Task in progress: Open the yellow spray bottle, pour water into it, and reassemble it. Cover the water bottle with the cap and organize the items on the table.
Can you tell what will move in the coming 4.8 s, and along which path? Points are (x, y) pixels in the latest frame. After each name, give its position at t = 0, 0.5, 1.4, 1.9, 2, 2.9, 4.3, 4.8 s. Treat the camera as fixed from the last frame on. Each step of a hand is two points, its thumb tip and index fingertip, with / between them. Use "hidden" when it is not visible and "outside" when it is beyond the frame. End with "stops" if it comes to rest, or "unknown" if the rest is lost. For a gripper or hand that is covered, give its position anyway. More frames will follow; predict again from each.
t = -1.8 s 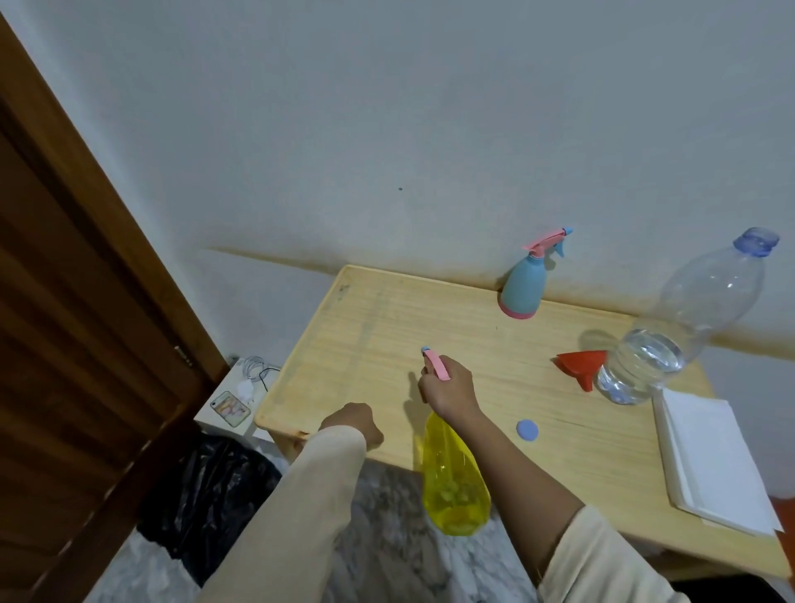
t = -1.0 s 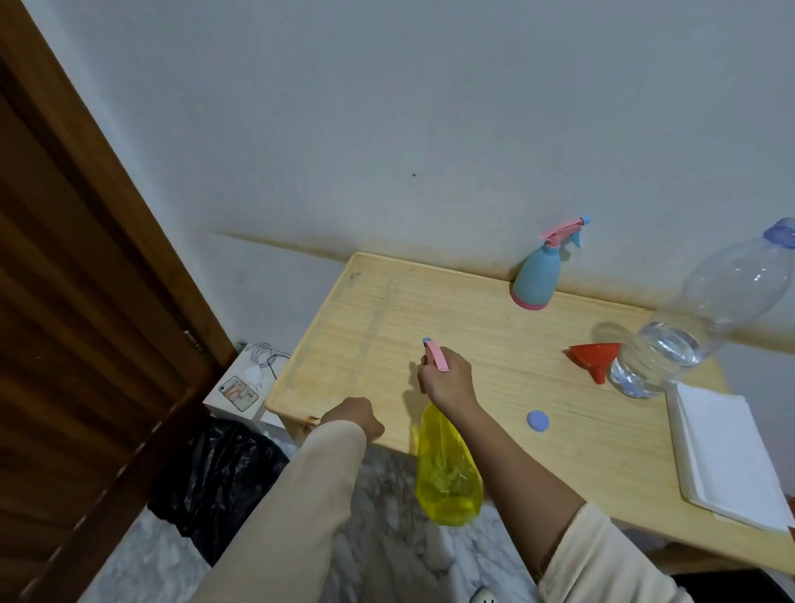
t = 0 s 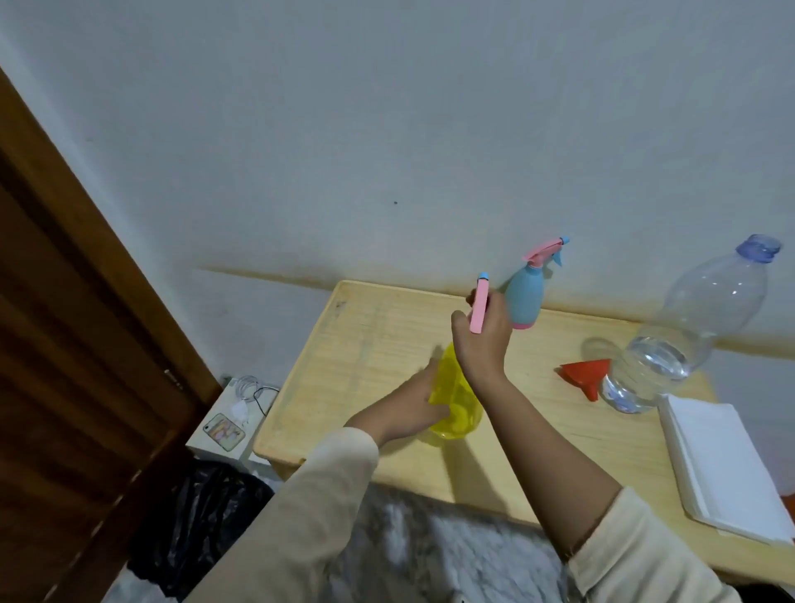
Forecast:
yellow spray bottle: (461, 377) (462, 292) (457, 274) stops
blue bottle cap: (536, 444) (536, 444) hidden hidden hidden (550, 448) (763, 249) (765, 244)
left hand: (448, 406)/(442, 349) (476, 306)/(472, 277) (459, 286)/(459, 258) (454, 291)/(450, 275) (452, 289)/(446, 284) (734, 302)/(713, 250) (727, 308)/(722, 260) (719, 308)/(720, 260)
right hand: (459, 313)/(467, 302) (457, 260)/(482, 240) (456, 256)/(488, 241) (457, 251)/(489, 238) (468, 260)/(497, 242) (548, 442)/(546, 434) (749, 250)/(761, 233) (738, 244)/(762, 228)

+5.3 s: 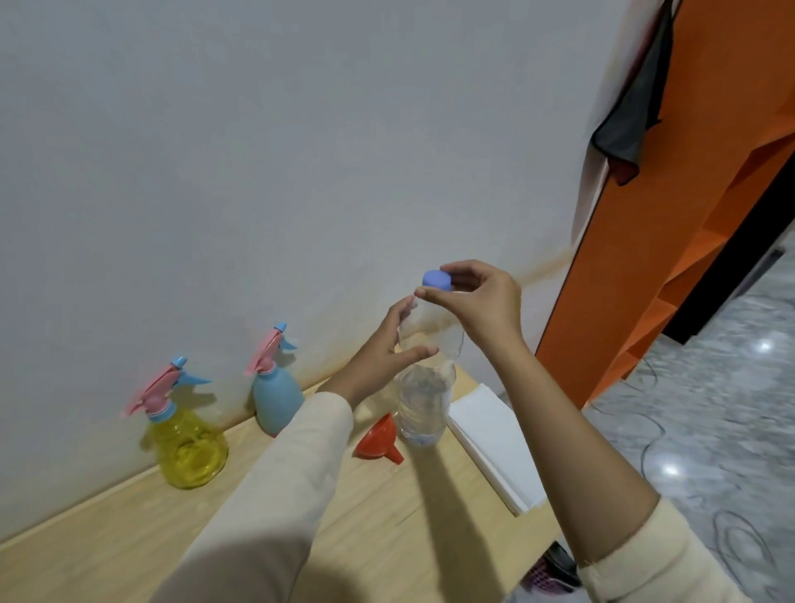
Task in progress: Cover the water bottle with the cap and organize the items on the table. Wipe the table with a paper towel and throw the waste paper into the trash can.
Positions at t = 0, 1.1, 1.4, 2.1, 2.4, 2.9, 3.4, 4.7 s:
blue bottle cap: (436, 281) (438, 284) (438, 283) (443, 281) (418, 268) (390, 221) stops
clear plastic water bottle: (429, 363) (432, 365) (428, 350) (429, 347) (413, 337) (393, 280) stops
red funnel: (379, 440) (379, 440) (379, 440) (382, 436) (361, 417) (354, 372) (359, 375) (360, 376)
left hand: (438, 346)/(415, 298) (448, 345)/(404, 300) (400, 445)/(384, 382) (378, 455)/(389, 417) (374, 435)/(356, 407) (373, 375)/(344, 364) (371, 379)/(341, 364) (484, 432)/(488, 431)
right hand: (418, 286)/(437, 267) (417, 280)/(442, 265) (421, 313)/(449, 278) (407, 394)/(446, 339) (396, 379)/(430, 341) (382, 319)/(405, 283) (383, 323)/(403, 282) (510, 454)/(510, 455)

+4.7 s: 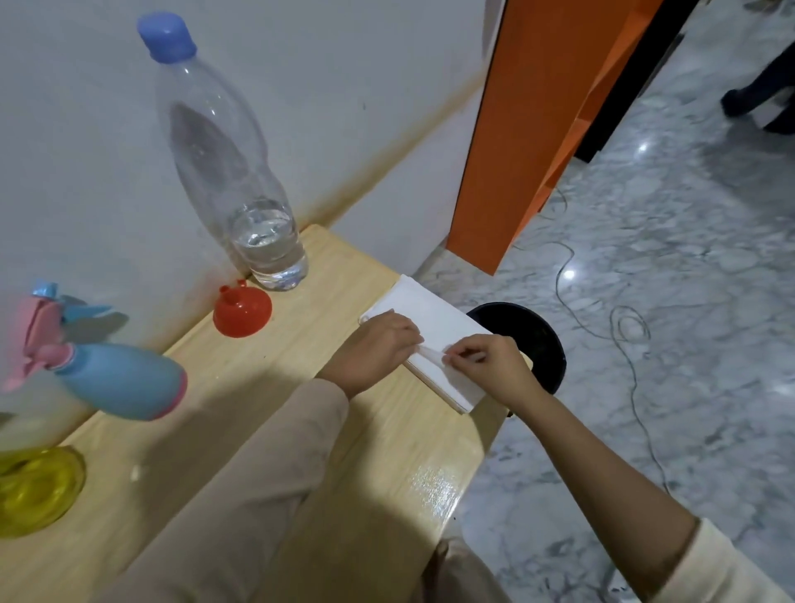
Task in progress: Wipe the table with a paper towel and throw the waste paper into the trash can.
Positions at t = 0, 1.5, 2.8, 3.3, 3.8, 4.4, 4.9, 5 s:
white paper towel sheet: (431, 336) (494, 274) (462, 269) (465, 252) (350, 298) (195, 423) (311, 465) (319, 464)
left hand: (413, 338)/(418, 334) (456, 193)/(462, 190) (411, 173)/(413, 150) (392, 163)/(405, 150) (287, 233)/(296, 223) (201, 484)/(199, 466) (333, 519)/(328, 500) (344, 515)/(341, 502)
right hand: (446, 357)/(446, 356) (521, 207)/(514, 204) (528, 179)/(517, 165) (521, 168)/(510, 155) (403, 226)/(392, 213) (292, 395)/(279, 399) (389, 433)/(371, 439) (398, 435)/(381, 441)

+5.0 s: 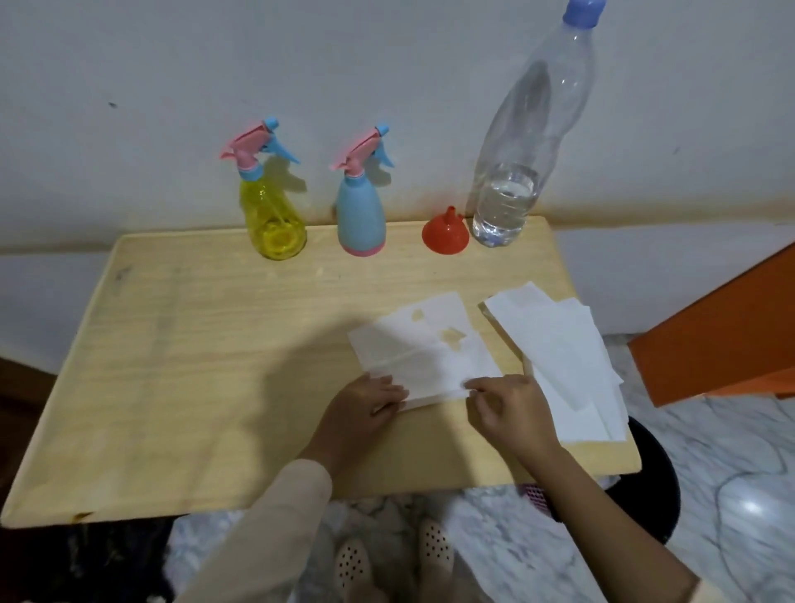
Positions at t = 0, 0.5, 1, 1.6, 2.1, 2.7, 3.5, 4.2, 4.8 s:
white paper towel sheet: (424, 349) (416, 345) (416, 332) (408, 309) (392, 285) (385, 296) (243, 344) (201, 331) (183, 329)
left hand: (402, 402)/(404, 397) (388, 396)/(388, 377) (320, 374)/(296, 332) (323, 373)/(298, 335) (324, 376)/(298, 339) (323, 367)/(296, 340) (133, 400)/(77, 375) (126, 396)/(72, 369) (127, 397)/(78, 371)
right hand: (480, 394)/(464, 387) (412, 369)/(459, 345) (378, 332)/(446, 317) (378, 298)/(453, 290) (361, 276)/(426, 248) (357, 301)/(397, 247) (208, 345)/(270, 293) (161, 313)/(230, 276) (122, 321)/(173, 264)

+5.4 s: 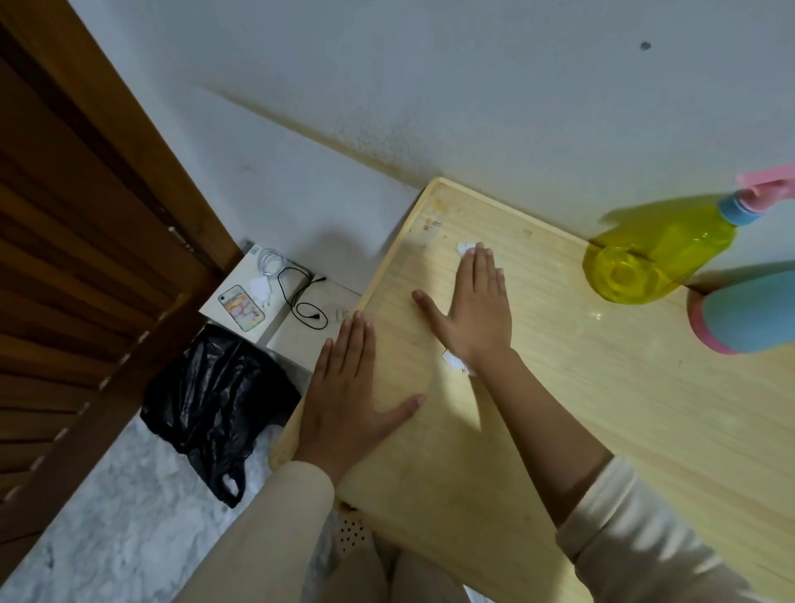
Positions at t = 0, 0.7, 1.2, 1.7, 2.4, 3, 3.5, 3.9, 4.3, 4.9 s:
white paper towel sheet: (468, 313) (452, 293) (420, 277) (399, 294) (741, 504) (680, 590) outside outside outside outside
left hand: (421, 390)/(365, 319) (410, 397)/(358, 337) (399, 408)/(355, 345) (392, 420)/(343, 355) (538, 511)/(471, 416) outside/(504, 475) outside/(498, 537) outside outside outside
right hand: (419, 291)/(476, 248) (427, 332)/(473, 291) (393, 289)/(435, 248) (391, 327)/(395, 292) (710, 520)/(767, 490) outside/(672, 571) outside outside outside outside

